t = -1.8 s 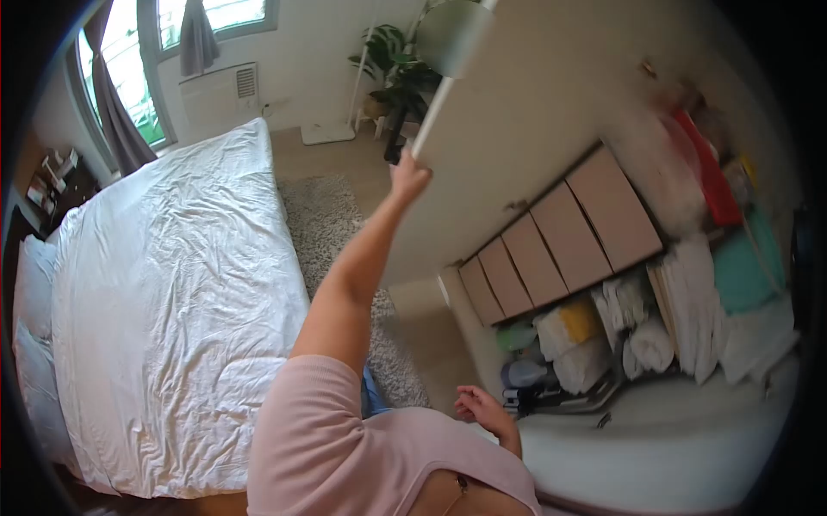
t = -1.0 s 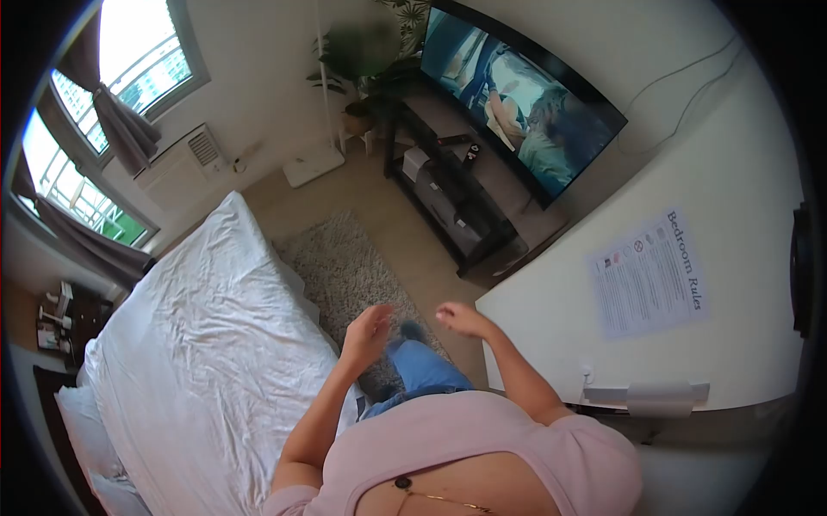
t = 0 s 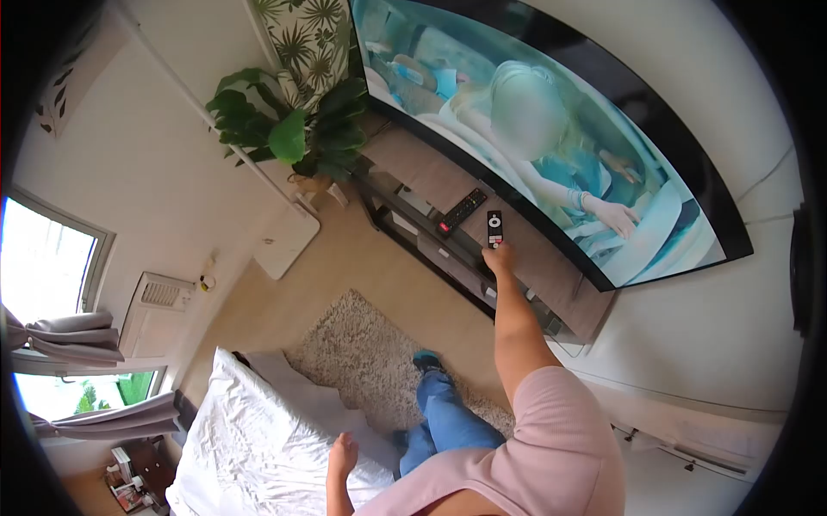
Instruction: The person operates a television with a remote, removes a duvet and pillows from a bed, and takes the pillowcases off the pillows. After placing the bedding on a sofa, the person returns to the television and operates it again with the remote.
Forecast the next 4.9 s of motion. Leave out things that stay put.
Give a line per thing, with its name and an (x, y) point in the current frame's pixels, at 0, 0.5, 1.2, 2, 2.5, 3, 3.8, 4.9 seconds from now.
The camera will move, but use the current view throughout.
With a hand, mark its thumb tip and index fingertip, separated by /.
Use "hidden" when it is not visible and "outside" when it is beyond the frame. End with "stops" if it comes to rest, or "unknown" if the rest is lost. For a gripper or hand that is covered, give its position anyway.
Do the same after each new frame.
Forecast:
black TV remote with white ring button: (495, 232) (445, 329) (431, 402) (462, 382) (473, 380) (471, 399) (464, 389) (459, 393)
left hand: (355, 443)/(351, 434) (343, 458)/(340, 449) (351, 490)/(347, 479) (361, 487)/(358, 477) stops
right hand: (483, 251)/(503, 240) (451, 348)/(442, 327) (437, 364)/(422, 386) (476, 343)/(461, 358) (492, 341)/(477, 358) (484, 385)/(471, 379) (469, 356)/(464, 364) (467, 360)/(459, 366)

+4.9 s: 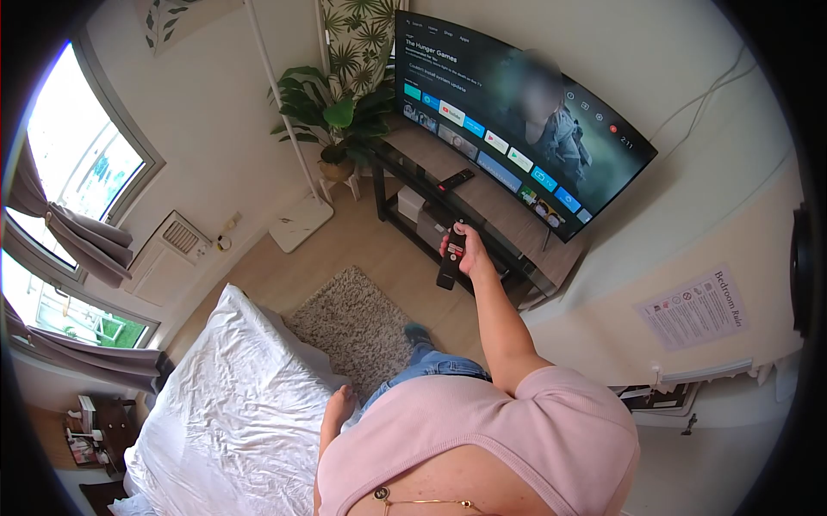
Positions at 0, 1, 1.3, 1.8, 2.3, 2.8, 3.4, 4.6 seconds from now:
black TV remote with white ring button: (452, 255) (452, 258) (451, 259) (429, 266) (387, 299) (380, 303) (396, 294) (433, 271)
left hand: (354, 395)/(350, 389) (353, 397)/(350, 390) (355, 397)/(351, 390) (354, 323)/(354, 318) (360, 273)/(361, 266) (348, 283)/(345, 279) (340, 295)/(336, 294) (332, 316)/(330, 321)
right hand: (458, 224)/(452, 231) (457, 228)/(450, 233) (458, 233)/(450, 237) (422, 230)/(423, 241) (367, 272)/(369, 272) (360, 276)/(365, 280) (386, 264)/(387, 268) (422, 243)/(426, 242)

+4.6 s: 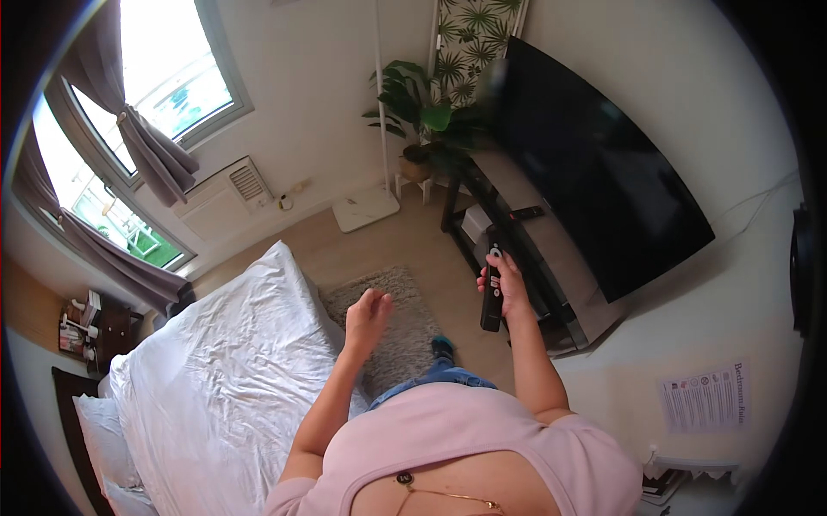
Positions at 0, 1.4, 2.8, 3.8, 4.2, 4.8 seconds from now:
black TV remote with white ring button: (492, 286) (497, 285) (503, 280) (507, 290) stops
left hand: (387, 297)/(383, 302) (389, 310)/(391, 319) (391, 322)/(390, 331) (396, 329)/(393, 337) stops
right hand: (491, 257)/(494, 258) (492, 265)/(494, 259) (519, 250)/(503, 259) (518, 265)/(512, 270) (519, 266)/(514, 269) (528, 264)/(514, 267)

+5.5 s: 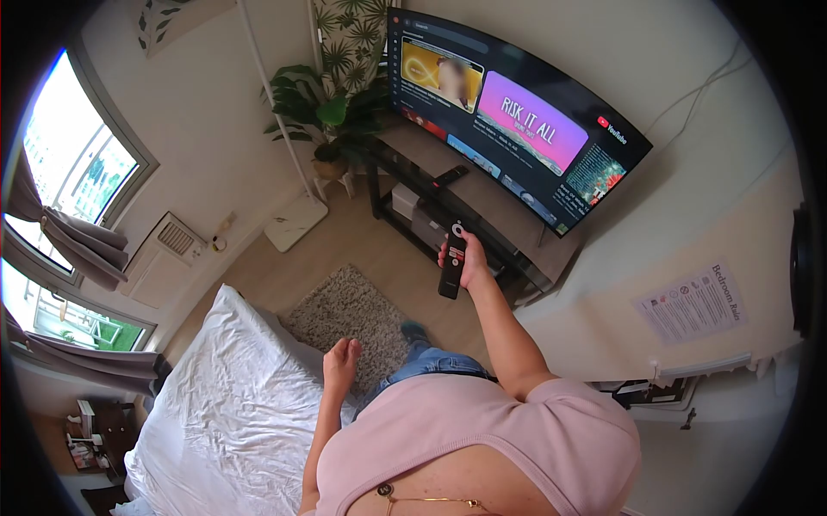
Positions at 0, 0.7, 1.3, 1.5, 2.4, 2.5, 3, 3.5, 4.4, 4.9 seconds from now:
black TV remote with white ring button: (454, 258) (458, 259) (456, 260) (458, 264) (462, 267) (462, 267) (458, 264) (457, 265) (464, 269) (467, 232)
left hand: (353, 342)/(355, 352) (355, 343)/(358, 351) (356, 347)/(357, 354) (357, 347)/(360, 355) (361, 350)/(364, 358) (361, 350)/(364, 358) (358, 349)/(361, 356) (360, 352)/(359, 357) (361, 351)/(361, 357) (372, 313)/(372, 321)
right hand: (462, 230)/(450, 239) (466, 234)/(453, 241) (466, 236)/(452, 244) (468, 237)/(455, 247) (474, 239)/(459, 249) (474, 240)/(460, 249) (469, 237)/(455, 247) (468, 238)/(454, 248) (470, 238)/(461, 252) (457, 210)/(462, 217)

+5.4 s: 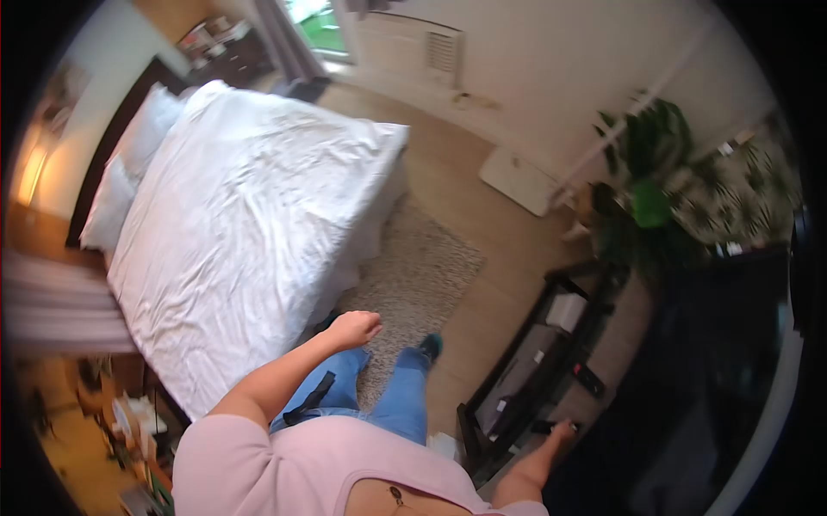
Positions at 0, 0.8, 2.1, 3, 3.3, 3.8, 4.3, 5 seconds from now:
white duvet: (246, 219) (246, 219) (146, 249) (41, 217) (115, 233) (190, 237) (200, 233) (202, 256)
left hand: (379, 329)/(373, 325) (369, 317)/(364, 316) (228, 361)/(253, 365) unknown
right hand: (568, 416)/(562, 423) (583, 408)/(579, 426) (184, 194)/(196, 202) unknown

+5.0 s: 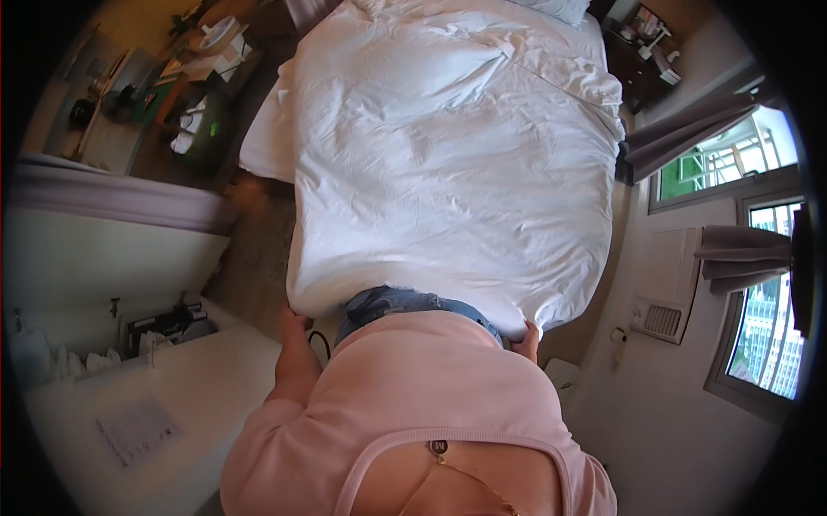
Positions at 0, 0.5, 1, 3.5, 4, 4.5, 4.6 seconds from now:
white duvet: (446, 161) (455, 123) hidden hidden hidden (453, 48) (472, 103)
left hand: (284, 296)/(295, 291) (253, 71)/(261, 71) unknown
right hand: (525, 318)/(523, 319) (635, 169)/(631, 163) unknown

